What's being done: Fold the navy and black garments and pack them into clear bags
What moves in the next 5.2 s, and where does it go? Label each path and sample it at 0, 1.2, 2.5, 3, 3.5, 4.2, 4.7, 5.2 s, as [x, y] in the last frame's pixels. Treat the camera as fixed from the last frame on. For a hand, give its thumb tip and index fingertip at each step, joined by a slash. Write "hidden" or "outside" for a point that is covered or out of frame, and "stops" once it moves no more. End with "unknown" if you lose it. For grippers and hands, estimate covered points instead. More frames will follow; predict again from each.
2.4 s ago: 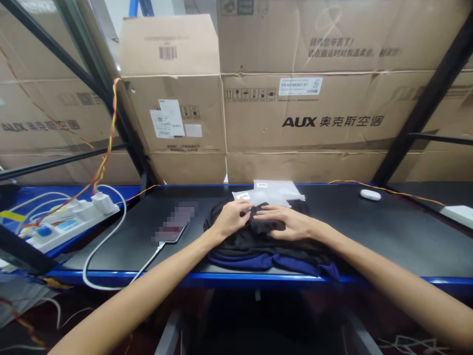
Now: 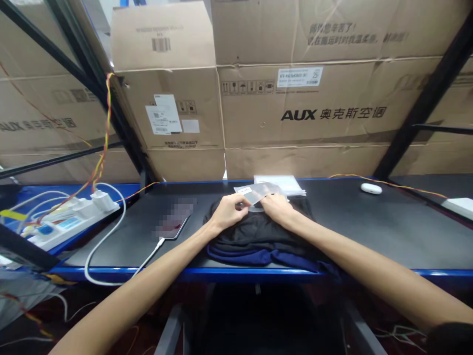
black garment: [260, 198] [255, 200] [257, 196] [263, 198] [256, 200] [236, 193] [231, 184] [227, 184]
clear plastic bag: [258, 193] [255, 195] [254, 195] [262, 198] [255, 201] [233, 193] [227, 184] [224, 186]
left hand: [246, 208]/[251, 208] [232, 202]/[242, 201] [267, 214]/[265, 211] [249, 210]/[246, 211] [224, 201]/[223, 203] [224, 201]/[232, 194] [232, 191]/[230, 188] [250, 227]/[256, 210]
right hand: [262, 201]/[253, 195] [282, 206]/[273, 203] [274, 212]/[270, 214] [281, 217]/[275, 219] [286, 216]/[280, 217] [279, 219]/[274, 221] [279, 224]/[272, 219] [273, 229]/[263, 211]

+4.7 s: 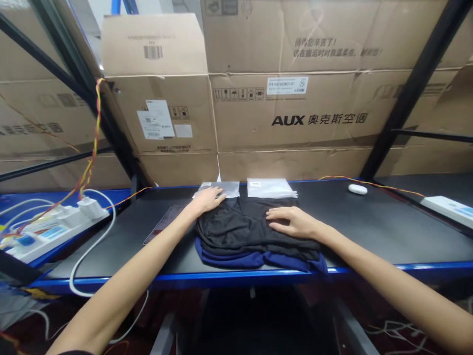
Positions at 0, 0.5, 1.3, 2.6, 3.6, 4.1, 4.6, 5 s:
black garment: [251, 226] [255, 228] [256, 225] [259, 230] [256, 220] [246, 221] [246, 219] [264, 217]
left hand: [225, 195]/[224, 192] [244, 231]/[250, 213] [241, 202]/[241, 198] [226, 235]/[229, 232] [223, 215]/[221, 216] [214, 221]/[195, 230] [214, 213]/[209, 213] [255, 212]/[259, 206]
right hand: [272, 227]/[266, 222] [266, 232]/[256, 214] [284, 204]/[281, 204] [303, 245]/[296, 239] [294, 220]/[297, 222] [257, 234]/[250, 221] [249, 245]/[241, 226] [280, 225]/[275, 215]

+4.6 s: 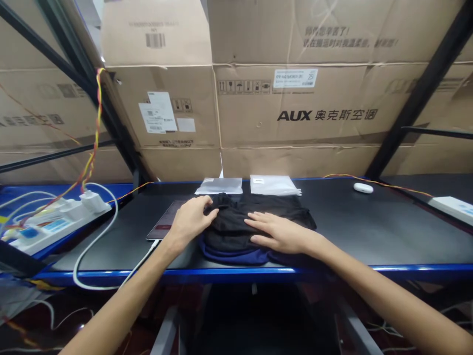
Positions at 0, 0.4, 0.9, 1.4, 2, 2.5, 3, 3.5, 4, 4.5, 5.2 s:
black garment: [250, 215] [268, 213] [274, 214] [268, 214] [297, 216] [289, 216] [289, 221] [288, 221] [287, 223] [287, 220] [286, 211]
clear plastic bag: [273, 184] [273, 184] [273, 184] [273, 184] [273, 184] [273, 184] [273, 184] [274, 184] [264, 190] [258, 192] [253, 196]
left hand: [217, 209]/[212, 208] [259, 209]/[263, 202] [270, 218]/[269, 211] [249, 216]/[238, 220] [311, 235]/[306, 219] [268, 228]/[268, 209] [246, 230]/[249, 212] [265, 206]/[263, 195] [249, 205]/[259, 202] [246, 211]/[257, 206] [246, 207]/[245, 208]
right hand: [253, 242]/[245, 222] [284, 222]/[279, 211] [293, 223]/[284, 213] [293, 224]/[285, 212] [321, 228]/[313, 215] [307, 215]/[295, 202] [287, 238]/[272, 214] [286, 237]/[272, 214] [291, 239]/[273, 213] [291, 230]/[276, 219] [291, 212]/[285, 212]

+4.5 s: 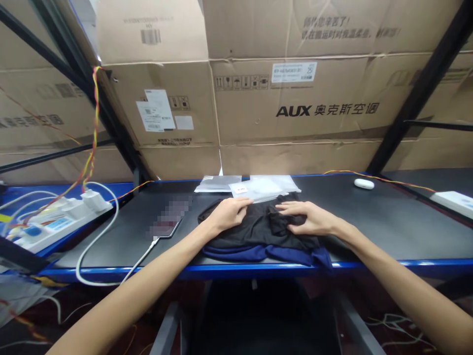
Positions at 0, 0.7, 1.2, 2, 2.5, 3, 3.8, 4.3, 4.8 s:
black garment: [285, 217] [285, 207] [262, 210] [259, 201] [258, 199] [258, 197] [258, 194] [257, 194] [256, 197]
left hand: [245, 208]/[256, 203] [245, 204]/[244, 205] [246, 208]/[256, 199] [245, 207]/[250, 205] [242, 206]/[247, 204] [241, 209]/[247, 207] [238, 205]/[243, 205] [233, 202]/[239, 203] [238, 205]/[245, 200]
right hand: [290, 227]/[275, 216] [290, 209]/[284, 209] [266, 222]/[254, 212] [256, 205]/[256, 201] [262, 214]/[255, 205] unknown

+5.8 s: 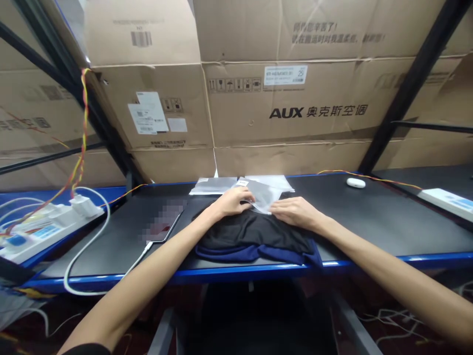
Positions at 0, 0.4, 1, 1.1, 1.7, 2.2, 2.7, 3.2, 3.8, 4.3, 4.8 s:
black garment: [262, 194] [259, 194] [263, 195] [262, 195] [256, 200] [239, 181] [219, 181] [215, 179] stops
clear plastic bag: [260, 195] [256, 194] [261, 196] [260, 196] [254, 200] [236, 182] [215, 182] stops
left hand: [249, 205]/[254, 203] [256, 209]/[261, 208] [257, 207]/[252, 210] [249, 205]/[245, 208] [230, 207]/[240, 199] [225, 190]/[238, 178] [216, 191]/[218, 180] [246, 218]/[250, 200] [244, 205]/[248, 200] [238, 197]/[246, 190] [235, 203]/[241, 205]
right hand: [275, 213]/[269, 214] [274, 211]/[270, 212] [280, 212]/[274, 213] [283, 213]/[277, 214] [283, 215]/[276, 216] [279, 216]/[270, 208] [276, 220]/[269, 213] [270, 226]/[260, 205] [272, 212]/[264, 199] [287, 195]/[284, 196] [293, 207]/[284, 205]

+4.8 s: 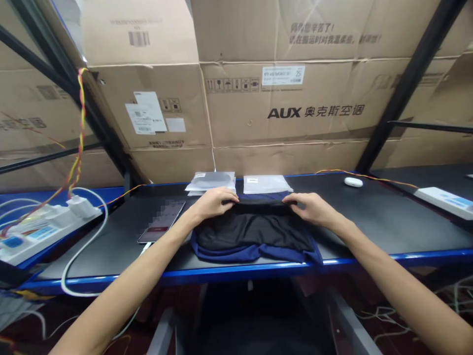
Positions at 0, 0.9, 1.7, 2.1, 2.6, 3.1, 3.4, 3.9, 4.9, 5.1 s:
black garment: [254, 225] [251, 225] [248, 217] [235, 216] [246, 212] [263, 213] [258, 216] [260, 215] [282, 212] [279, 216]
left hand: [234, 203]/[240, 204] [210, 249]/[210, 246] [214, 208]/[208, 208] [212, 217]/[194, 223] [226, 192]/[227, 186] [273, 229]/[272, 222] [252, 206]/[235, 212] [245, 214]/[234, 218] [265, 224]/[266, 206] [245, 225]/[245, 206]
right hand: [292, 206]/[283, 205] [303, 248]/[296, 248] [290, 210]/[293, 207] [245, 232]/[238, 214] [275, 217]/[269, 204] [290, 221]/[282, 208] [290, 222]/[282, 209] [291, 223]/[282, 209] [303, 207]/[294, 195] [282, 222]/[270, 205]

